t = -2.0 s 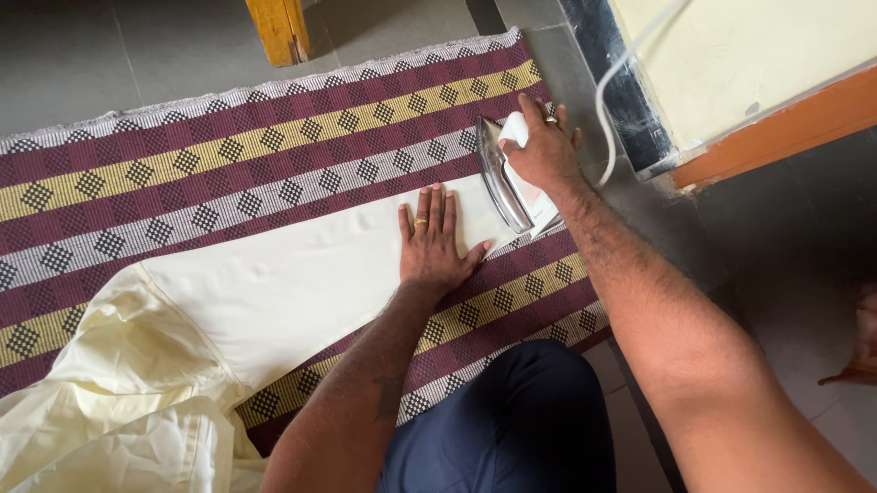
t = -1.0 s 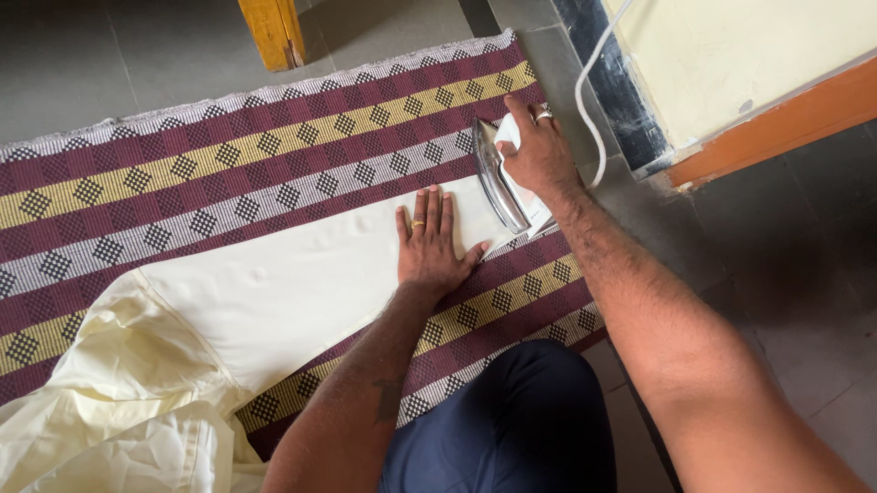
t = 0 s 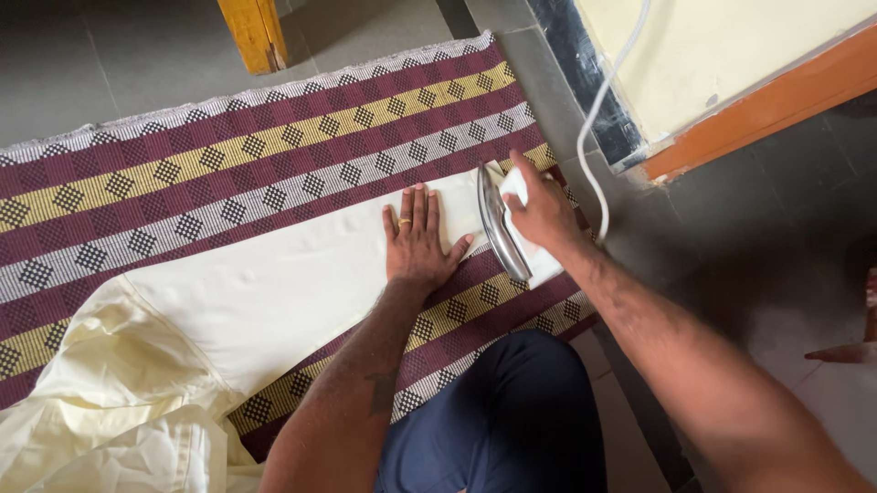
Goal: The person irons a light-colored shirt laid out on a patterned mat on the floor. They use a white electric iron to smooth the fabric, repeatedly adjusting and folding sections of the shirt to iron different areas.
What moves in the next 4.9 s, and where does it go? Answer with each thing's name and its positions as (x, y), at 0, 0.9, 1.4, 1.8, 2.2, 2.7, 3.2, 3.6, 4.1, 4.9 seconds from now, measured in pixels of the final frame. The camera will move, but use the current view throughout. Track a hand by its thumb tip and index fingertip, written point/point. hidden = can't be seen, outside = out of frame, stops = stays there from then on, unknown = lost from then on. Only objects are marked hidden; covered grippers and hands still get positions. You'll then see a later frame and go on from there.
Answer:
white electric iron: (517, 225) (511, 204) (504, 194) (503, 193) (501, 193) (496, 186) (515, 245) (482, 207) (496, 175) (545, 259)
left hand: (471, 235)/(432, 190) (472, 235)/(432, 190) (472, 235)/(433, 190) (472, 236)/(434, 191) (472, 237)/(433, 192) (472, 238)/(433, 191) (467, 229)/(431, 188) (470, 231)/(432, 187) (472, 235)/(434, 188) (330, 253)/(282, 219)
right hand: (506, 198)/(517, 150) (499, 176)/(506, 131) (491, 166)/(497, 119) (491, 166)/(497, 120) (490, 165)/(496, 119) (482, 157)/(492, 108) (504, 220)/(511, 174) (470, 185)/(472, 139) (487, 147)/(498, 101) (540, 226)/(560, 187)

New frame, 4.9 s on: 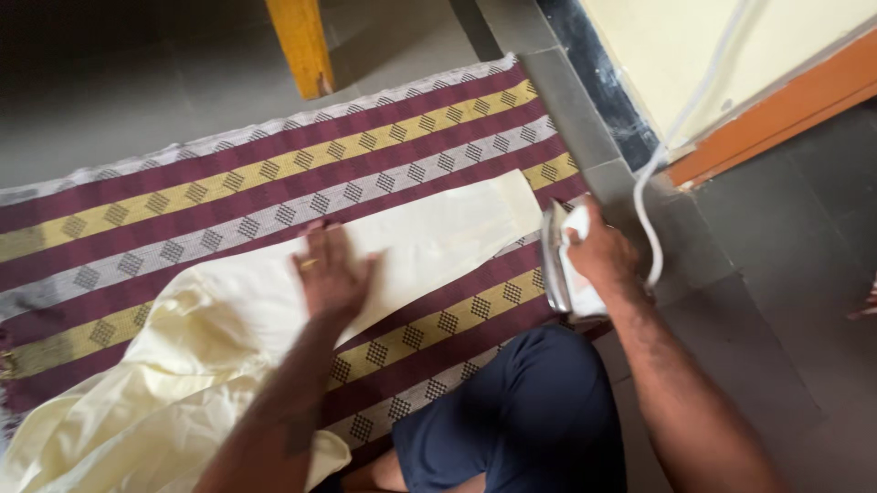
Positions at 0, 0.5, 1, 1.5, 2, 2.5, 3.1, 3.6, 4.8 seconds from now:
white electric iron: (573, 263) (589, 286) stops
cream long-sleeved shirt: (233, 349) (235, 368) (245, 335) outside (96, 315) (192, 306) (205, 295) stops
left hand: (372, 256)/(332, 227) (197, 295)/(198, 275) (151, 271)/(152, 267) outside outside (205, 404)/(214, 392) (308, 417)/(295, 406) (363, 311)/(328, 271) (375, 330)/(320, 286)
right hand: (568, 232)/(587, 195) (516, 196)/(500, 167) (521, 190)/(512, 175) outside (519, 102)/(521, 89) (556, 187)/(546, 178) (516, 178)/(513, 164) (401, 256)/(397, 218) (588, 194)/(619, 174)

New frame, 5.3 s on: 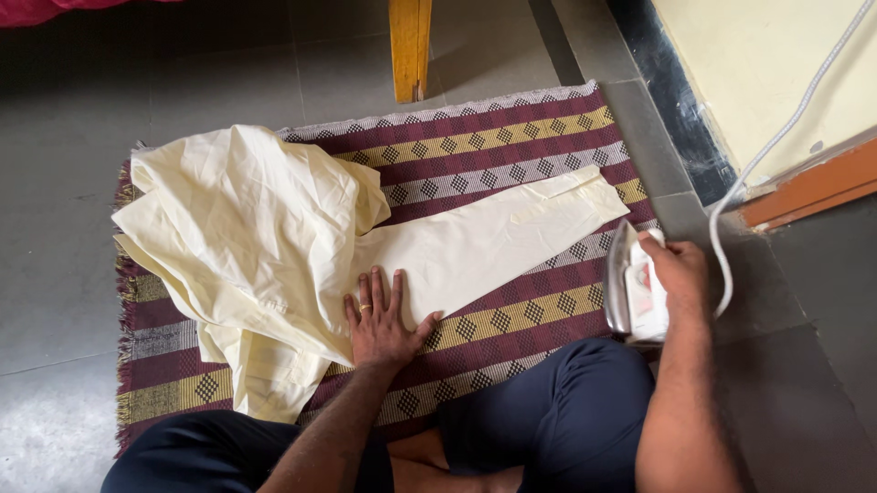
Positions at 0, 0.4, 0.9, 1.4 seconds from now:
white electric iron: (634, 283) (517, 264) (491, 264) (411, 304)
cream long-sleeved shirt: (299, 256) (299, 256) (299, 256) (279, 256)
left hand: (440, 315)/(396, 269) (439, 315)/(395, 268) (437, 314)/(395, 269) (361, 275)/(362, 267)
right hand: (647, 237)/(654, 246) (518, 230)/(521, 218) (489, 221)/(488, 242) (401, 261)/(400, 279)

